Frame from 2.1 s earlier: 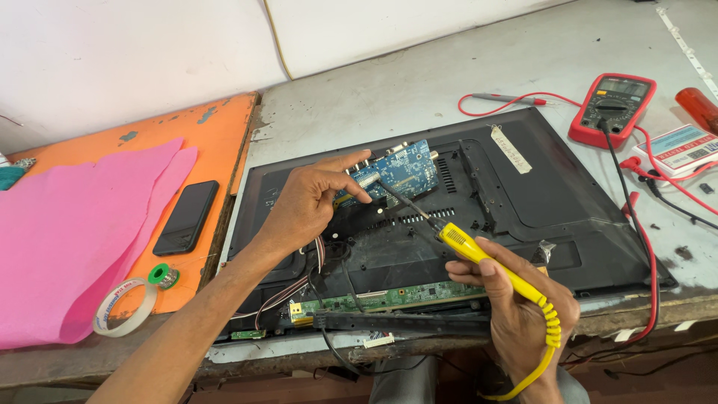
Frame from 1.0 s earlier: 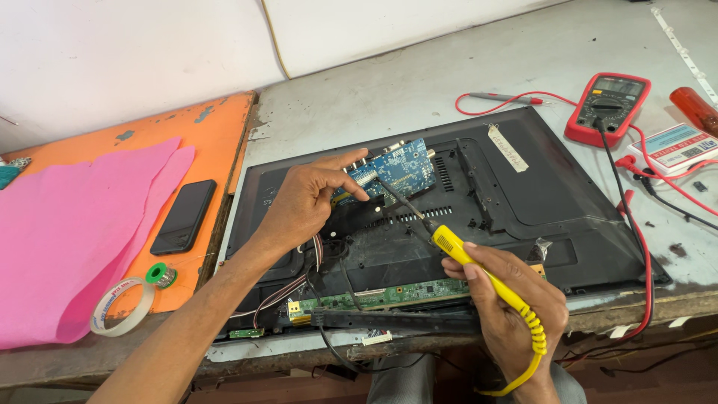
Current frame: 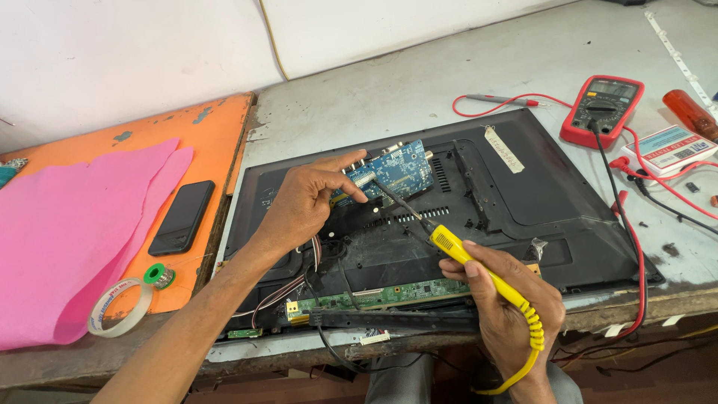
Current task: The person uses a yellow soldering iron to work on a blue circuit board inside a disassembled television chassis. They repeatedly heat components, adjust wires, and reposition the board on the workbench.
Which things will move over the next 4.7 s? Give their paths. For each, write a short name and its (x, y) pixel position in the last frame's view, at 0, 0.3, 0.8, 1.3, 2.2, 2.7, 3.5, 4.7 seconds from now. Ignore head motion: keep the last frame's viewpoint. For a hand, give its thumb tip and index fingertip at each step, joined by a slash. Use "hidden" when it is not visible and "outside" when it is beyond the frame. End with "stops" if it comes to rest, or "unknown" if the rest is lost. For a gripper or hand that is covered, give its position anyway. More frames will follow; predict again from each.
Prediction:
yellow soldering iron: (454, 247) (455, 248) (699, 342) outside outside outside outside (463, 279)
blue circuit board: (384, 175) (384, 176) (390, 175) (384, 177) (381, 179) (396, 188) (385, 194) (389, 185)
left hand: (330, 194)/(362, 200) (330, 196)/(362, 201) (348, 193)/(358, 192) (331, 197)/(354, 196) (368, 208)/(361, 203) (383, 217)/(366, 196) (367, 229)/(376, 178) (369, 215)/(383, 164)
right hand: (472, 259)/(469, 241) (475, 260)/(469, 243) outside outside outside outside outside (468, 268)/(472, 259)

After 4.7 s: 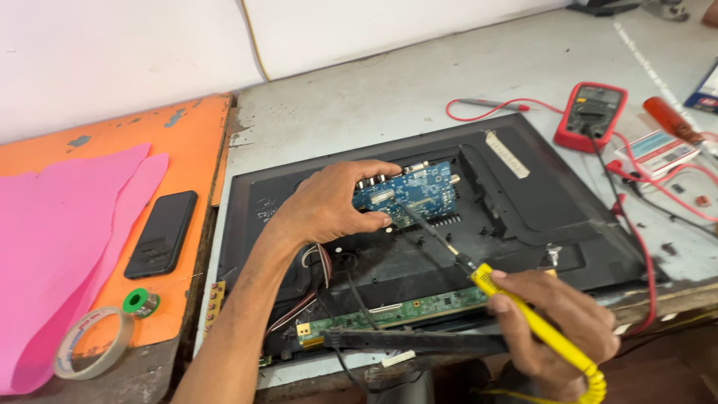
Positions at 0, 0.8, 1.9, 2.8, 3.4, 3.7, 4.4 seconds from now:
yellow soldering iron: (496, 291) (486, 263) (484, 259) (482, 265) (478, 267) stops
right hand: (500, 279)/(505, 270) (487, 262)/(493, 241) (489, 261)/(491, 241) (481, 268)/(489, 246) (480, 271)/(488, 249) (476, 273)/(482, 249) (467, 282)/(468, 261)

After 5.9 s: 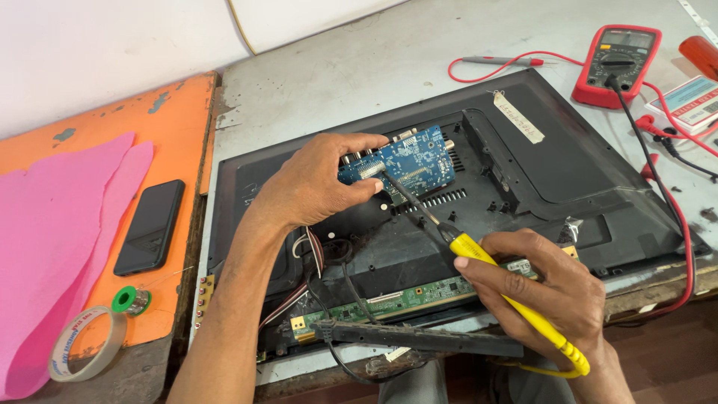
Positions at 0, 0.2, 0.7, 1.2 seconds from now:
yellow soldering iron: (477, 257) (476, 256) (481, 253) (706, 287)
right hand: (467, 272)/(464, 256) (467, 275)/(460, 257) (473, 269)/(461, 253) (716, 322)/(691, 302)

